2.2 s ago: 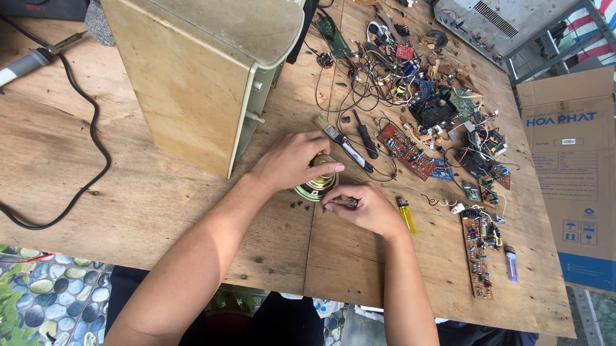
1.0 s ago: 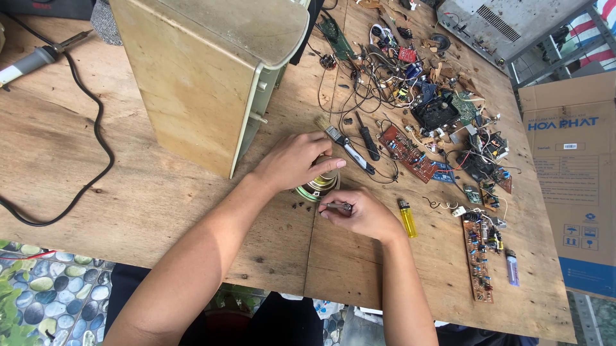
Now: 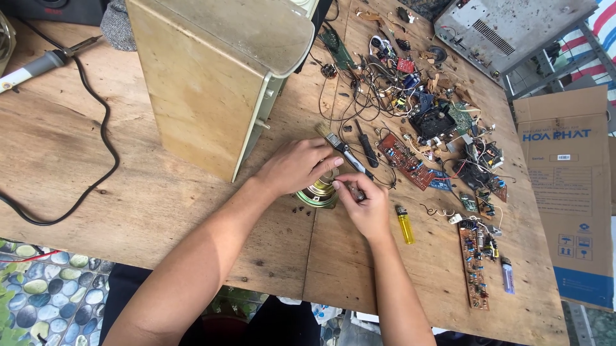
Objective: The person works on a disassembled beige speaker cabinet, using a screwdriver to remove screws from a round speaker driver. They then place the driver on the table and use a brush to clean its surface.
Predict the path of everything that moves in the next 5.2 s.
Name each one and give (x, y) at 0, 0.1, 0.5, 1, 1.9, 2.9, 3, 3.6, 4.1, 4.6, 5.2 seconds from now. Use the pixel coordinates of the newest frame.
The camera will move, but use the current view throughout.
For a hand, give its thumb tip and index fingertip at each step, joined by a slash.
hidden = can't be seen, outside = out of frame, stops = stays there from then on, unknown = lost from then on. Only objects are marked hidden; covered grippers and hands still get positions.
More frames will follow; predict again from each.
clear-handled screwdriver: (354, 190) (354, 189) (352, 185) (349, 187) (337, 208) (342, 194) (342, 195) (342, 193) (363, 184) (347, 189) (348, 187)
left hand: (341, 161)/(328, 166) (341, 159)/(327, 166) (346, 172)/(329, 166) (336, 175)/(328, 168) (334, 159)/(325, 168) (338, 160)/(325, 169) stops
right hand: (336, 186)/(335, 181) (337, 182)/(335, 178) (337, 178)/(339, 179) (335, 180)/(335, 175) (317, 215)/(316, 209) (328, 195)/(325, 178) (326, 193)/(323, 177) (330, 191)/(325, 175) (347, 181)/(341, 168) (328, 190)/(334, 170) (324, 190)/(333, 172)

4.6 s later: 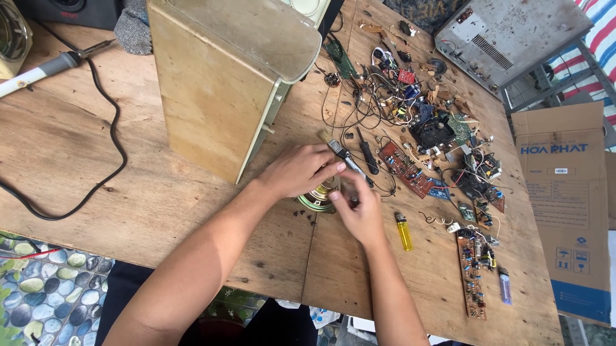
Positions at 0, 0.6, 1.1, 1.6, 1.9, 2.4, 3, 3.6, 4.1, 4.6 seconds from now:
clear-handled screwdriver: (348, 193) (348, 191) (350, 193) (342, 193) (367, 191) (340, 193) (349, 191) (349, 193) (335, 195) (350, 194)
right hand: (329, 193)/(336, 175) (325, 194)/(335, 177) (330, 192)/(343, 171) (325, 193)/(331, 174) (355, 190)/(365, 167) (325, 193)/(330, 178) (337, 189)/(343, 174) (337, 189)/(342, 174) (317, 196)/(328, 178) (333, 192)/(340, 178)

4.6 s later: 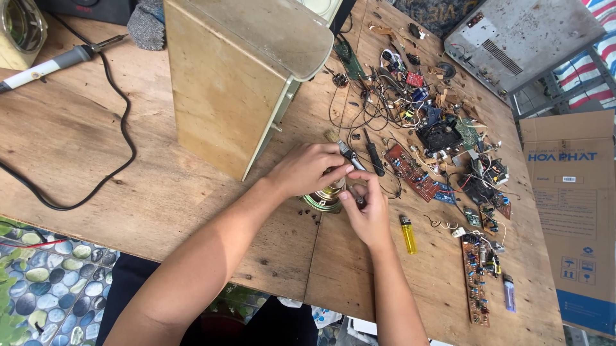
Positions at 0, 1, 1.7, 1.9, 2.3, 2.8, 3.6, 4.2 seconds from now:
clear-handled screwdriver: (355, 194) (342, 196) (344, 196) (350, 198) (343, 196) (364, 197) (357, 194) (371, 191)
left hand: (349, 169)/(332, 177) (349, 168)/(335, 173) (351, 166)/(345, 161) (351, 166)/(345, 160) (352, 165)/(345, 160) (353, 172)/(335, 180) (353, 172)/(334, 178) (355, 176)/(358, 171)
right hand: (338, 192)/(346, 178) (323, 195)/(335, 178) (328, 198)/(336, 180) (335, 194)/(344, 177) (327, 196)/(335, 179) (350, 189)/(358, 176) (344, 189)/(353, 176) (364, 175)/(358, 181)

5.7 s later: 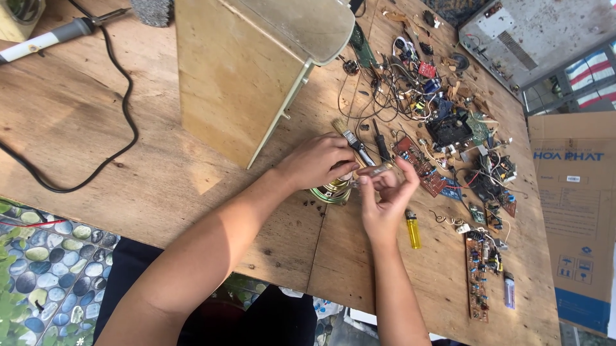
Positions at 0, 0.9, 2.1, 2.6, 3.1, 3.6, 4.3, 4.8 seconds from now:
clear-handled screwdriver: (371, 172) (369, 180) (378, 182) (367, 181) (380, 177) (379, 176) (375, 178) (397, 181)
left hand: (354, 167)/(351, 166) (355, 166)/(352, 165) (355, 164)/(355, 162) (356, 167)/(352, 164) (350, 165)/(346, 166) (351, 162)/(348, 165) (350, 163)/(344, 167) (348, 190)/(351, 163)
right hand: (366, 175)/(399, 160) (369, 181)/(397, 172) (366, 184)/(392, 179) (363, 184)/(386, 180) (377, 178)/(404, 174) (379, 178)/(406, 170) (376, 177)/(400, 171) (415, 173)/(429, 164)

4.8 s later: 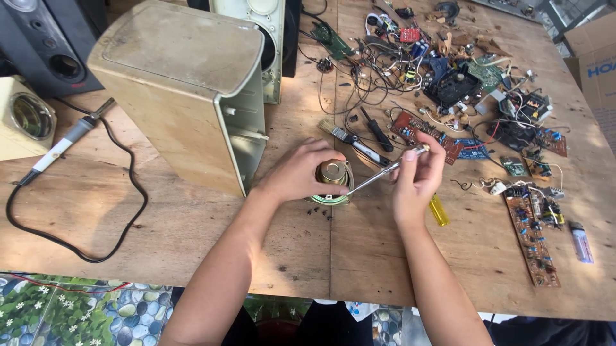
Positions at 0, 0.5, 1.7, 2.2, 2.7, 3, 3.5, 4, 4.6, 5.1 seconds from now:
round speaker driver: (331, 180) (333, 150) (366, 155) (356, 151) (355, 154) (349, 151) (343, 163) stops
clear-handled screwdriver: (393, 166) (433, 135) (410, 135) (403, 138) (402, 140) (397, 139) (380, 147) (373, 147) stops
left hand: (344, 189)/(343, 162) (341, 156)/(321, 133) (340, 150)/(351, 140) (332, 144)/(339, 135) (332, 148)/(337, 140) (327, 142)/(333, 135) (333, 162)/(329, 154) stops
right hand: (409, 152)/(422, 138) (414, 146)/(424, 151) (395, 151)/(390, 164) (385, 157)/(383, 157) (383, 158)/(383, 160) (371, 157)/(378, 154) (362, 157)/(363, 148) (361, 163)/(367, 166) stops

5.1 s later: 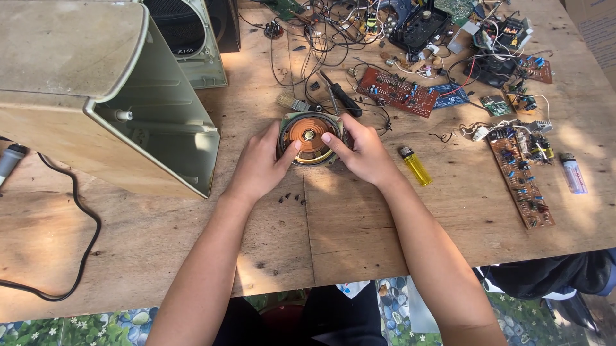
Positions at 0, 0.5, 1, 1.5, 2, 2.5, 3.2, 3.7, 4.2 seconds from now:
left hand: (299, 142)/(292, 134) (299, 141)/(291, 134) (299, 140)/(292, 133) (298, 140)/(292, 133) (297, 141)/(291, 133) (297, 142)/(290, 134) (297, 143)/(292, 134) (296, 143)/(290, 134) (283, 141)/(277, 135)

